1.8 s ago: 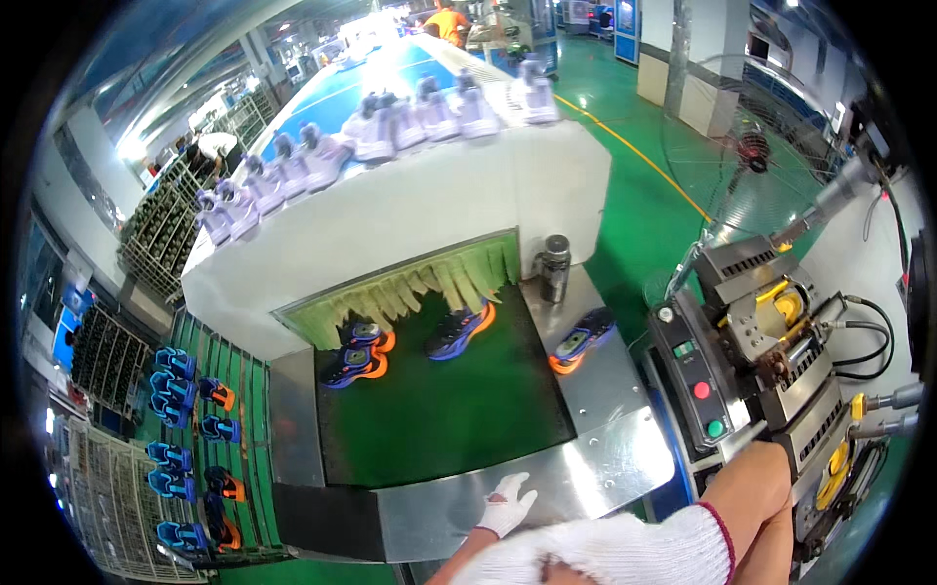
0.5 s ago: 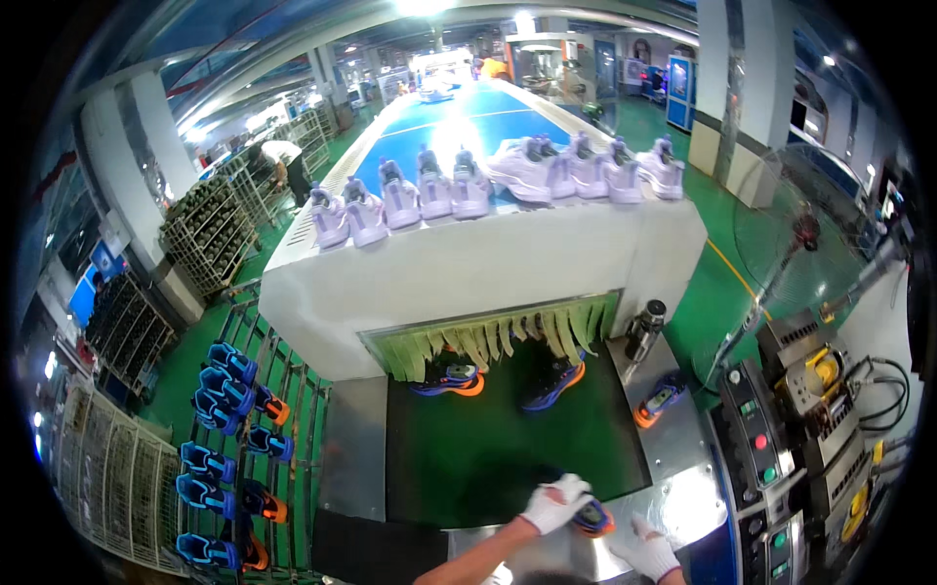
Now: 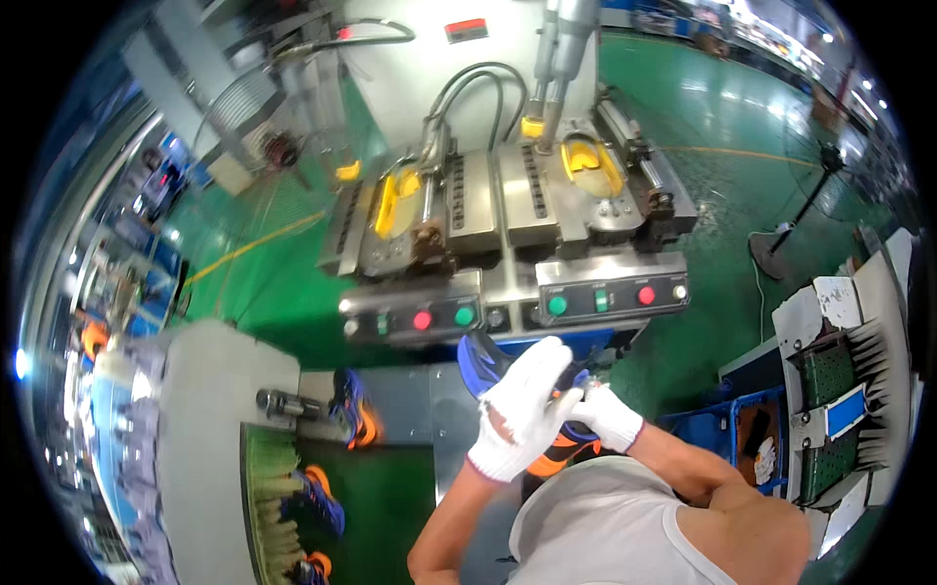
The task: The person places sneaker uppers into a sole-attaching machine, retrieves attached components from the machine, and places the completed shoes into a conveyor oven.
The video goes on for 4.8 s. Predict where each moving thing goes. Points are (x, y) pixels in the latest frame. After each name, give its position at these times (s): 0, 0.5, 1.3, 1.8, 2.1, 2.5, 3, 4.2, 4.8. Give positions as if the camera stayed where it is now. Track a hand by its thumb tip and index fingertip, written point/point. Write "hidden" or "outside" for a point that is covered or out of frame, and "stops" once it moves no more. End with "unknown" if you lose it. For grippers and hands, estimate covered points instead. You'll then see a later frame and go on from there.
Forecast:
black, blue and orange sneaker: (524, 402) (614, 154) (599, 177) (604, 157) stops
left hand: (556, 391)/(554, 362) (554, 348)/(539, 327) (524, 411)/(510, 407) (509, 465)/(496, 461) (483, 434)/(471, 424) (483, 127)/(484, 110) outside (468, 491)/(456, 486) (468, 498)/(456, 494)
right hand: (548, 414)/(546, 395) (619, 163)/(619, 161) (589, 176)/(602, 174) (554, 333)/(560, 289) (603, 228)/(611, 206) (608, 67)/(611, 61) (560, 55)/(558, 54) (563, 341)/(564, 293) (608, 399)/(608, 370)

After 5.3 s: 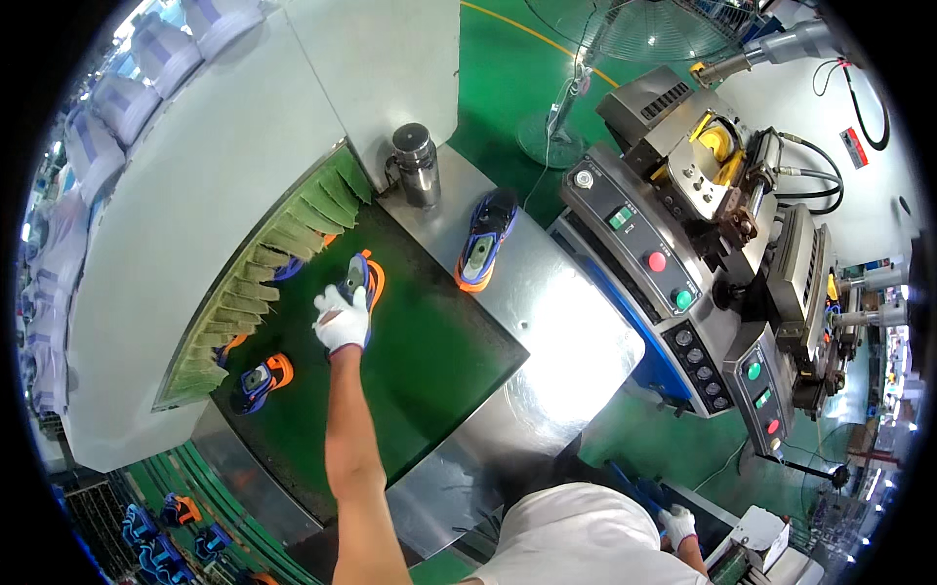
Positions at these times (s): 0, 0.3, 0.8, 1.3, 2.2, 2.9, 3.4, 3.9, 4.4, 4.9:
black, blue and orange sneaker: (359, 292) (386, 344) (592, 389) (735, 164) (750, 151) stops
left hand: (358, 290)/(331, 290) (365, 348)/(360, 339) (629, 385)/(641, 367) (729, 227)/(754, 191) (640, 178)/(642, 144) outside unknown
right hand: (660, 514)/(668, 510) (632, 458)/(642, 436) (587, 403)/(580, 373) (747, 161)/(744, 159) (778, 63)/(793, 70) (783, 25)/(783, 28) (766, 18)/(767, 16) (787, 72)/(791, 74) (672, 315)/(683, 281) (455, 581)/(386, 543)

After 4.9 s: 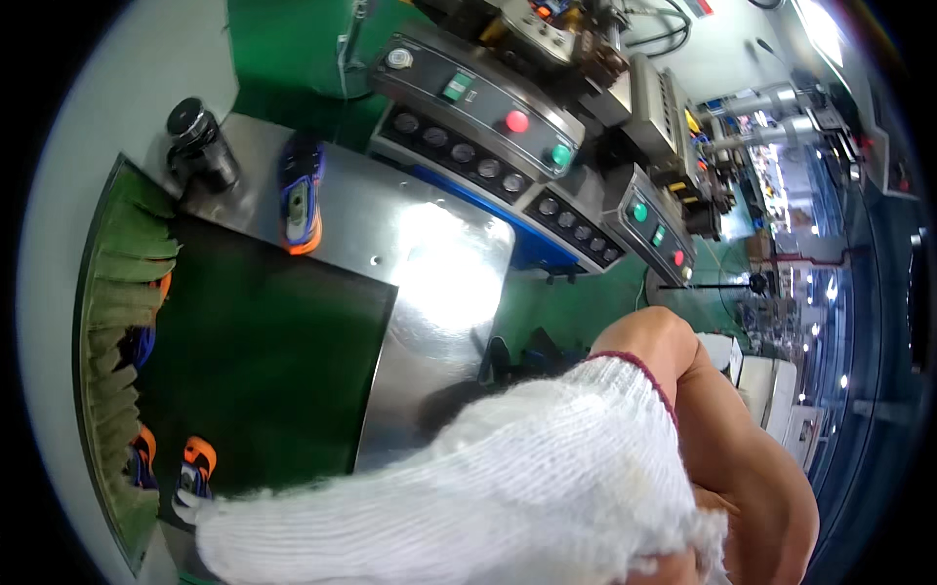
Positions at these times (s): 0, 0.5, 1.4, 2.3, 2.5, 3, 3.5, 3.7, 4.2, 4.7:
black, blue and orange sneaker: (701, 155) (701, 155) (701, 155) (701, 155) (701, 155) (659, 150) (694, 199) (598, 245) (469, 261) (486, 266)
black, blue and orange sneaker: (195, 471) (284, 448) (739, 261) (736, 249) (739, 265) (710, 298) (712, 185) (660, 151) (659, 151) (695, 157)
left hand: (191, 497)/(182, 510) (250, 468)/(239, 467) (690, 217)/(695, 193) (687, 194)/(685, 175) (699, 175)/(690, 154) (657, 152)/(649, 143) (665, 211)/(654, 173) (570, 286)/(543, 242) (473, 286)/(438, 277) (329, 240)/(309, 233)
right hand: outside (673, 476)/(670, 459) (695, 303)/(687, 299) (703, 288)/(697, 279) (698, 302)/(691, 294) (674, 338)/(667, 335) (712, 188)/(706, 183) (656, 143)/(656, 149) (657, 149)/(661, 143) (599, 247)/(616, 212)

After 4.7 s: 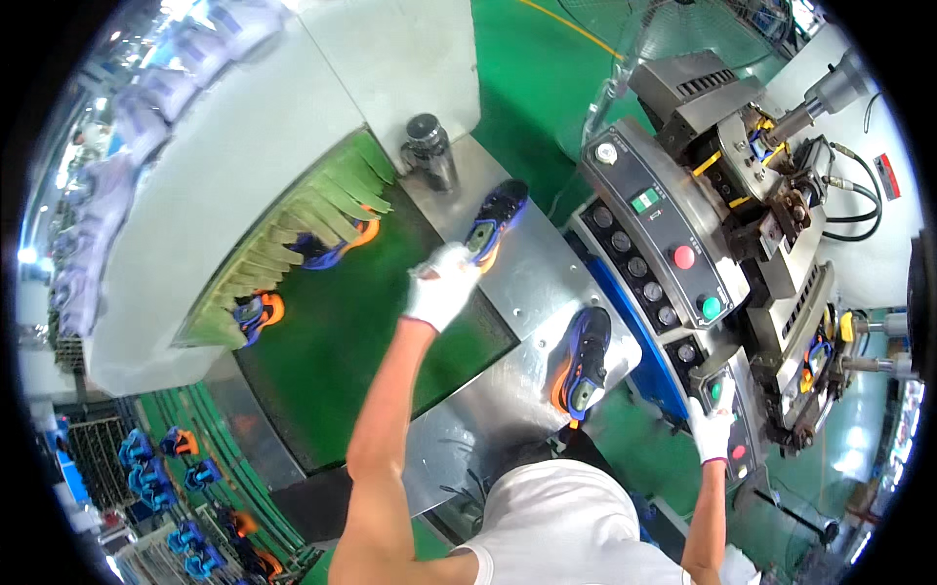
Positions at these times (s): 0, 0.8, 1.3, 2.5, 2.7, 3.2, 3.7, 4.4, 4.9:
black, blue and orange sneaker: (583, 363) (580, 358) (604, 343) (582, 342) (580, 339) (584, 354) stops
black, blue and orange sneaker: (761, 142) (761, 142) (761, 142) (761, 142) (761, 142) (761, 142) (728, 156) (640, 237) (555, 329)
black, blue and orange sneaker: (495, 224) (495, 216) (575, 371) (792, 364) (792, 361) (780, 326) (777, 369) (748, 151) (726, 167)
left hand: (478, 271)/(468, 257) (496, 246)/(472, 216) (543, 398)/(542, 379) (587, 376)/(572, 335) (584, 372)/(573, 334) (687, 265)/(691, 236) (719, 171)/(724, 137) (604, 262)/(593, 209) (561, 359)/(544, 345)
right hand: (694, 405)/(728, 380) (565, 378)/(588, 386) (616, 393)/(603, 373) (812, 412)/(788, 359) (811, 407)/(788, 352) (783, 384)/(774, 345) (781, 413)/(786, 380) (746, 145)/(742, 142) (717, 157)/(720, 163)

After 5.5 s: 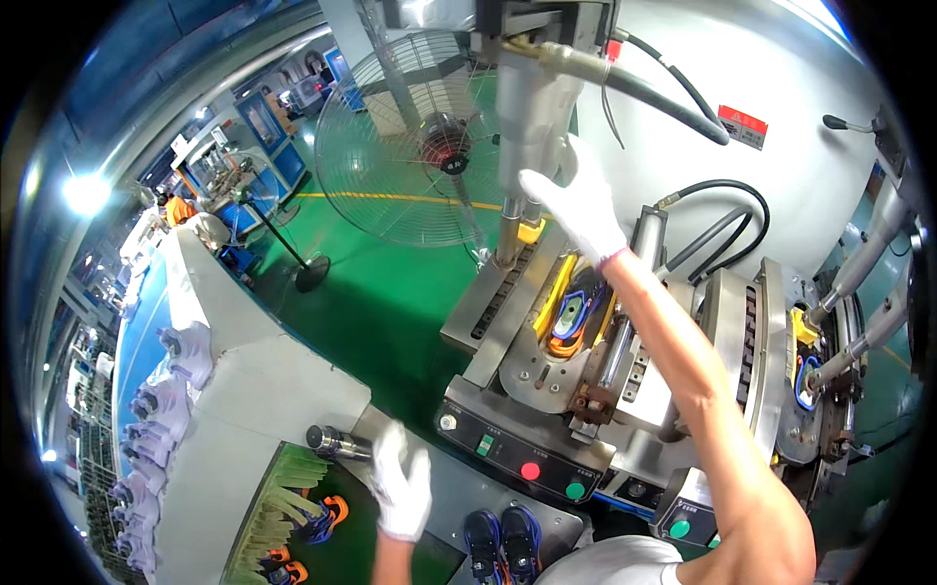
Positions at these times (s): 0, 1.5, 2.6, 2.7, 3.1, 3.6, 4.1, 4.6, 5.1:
black, blue and orange sneaker: (521, 544) (521, 544) outside outside hidden hidden hidden hidden hidden
black, blue and orange sneaker: (483, 547) (483, 547) outside outside hidden hidden hidden hidden hidden
black, blue and orange sneaker: (287, 573) (287, 573) (287, 573) (287, 573) (287, 573) (287, 573) (287, 573) outside outside
left hand: (419, 457)/(396, 426) (474, 565)/(448, 553) outside outside unknown
right hand: (525, 181)/(576, 137) (566, 503)/(555, 471) outside outside unknown

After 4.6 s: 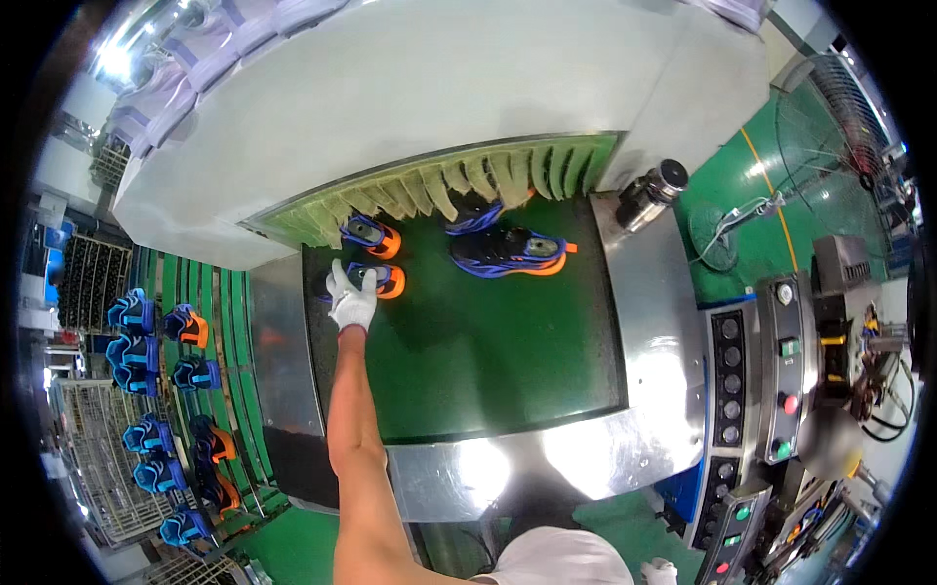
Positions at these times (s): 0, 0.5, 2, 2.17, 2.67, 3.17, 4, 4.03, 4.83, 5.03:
black, blue and orange sneaker: hidden hidden (824, 560) (802, 557) (707, 466) (703, 454) stops
black, blue and orange sneaker: (366, 281) (517, 387) (779, 580) (809, 532) (803, 521) (821, 532) stops
black, blue and orange sneaker: (509, 253) (509, 253) (509, 253) (509, 253) (509, 253) (509, 253) (606, 419) (618, 421) (784, 516) (784, 501)
left hand: (374, 274)/(331, 260) (517, 379)/(512, 368) (805, 533)/(803, 528) (765, 540)/(777, 512) (655, 451)/(647, 425) (615, 371)/(606, 345) (652, 472)/(655, 460) (664, 478)/(667, 466) (765, 463)/(774, 442) (750, 460)/(758, 440)
right hand: (642, 567)/(652, 558) (598, 472)/(629, 427) outside (808, 525)/(806, 524) (805, 501)/(804, 502) (719, 513)/(754, 500) (628, 485)/(654, 447) (637, 485)/(660, 448) (773, 556)/(775, 537) (774, 544)/(777, 523)

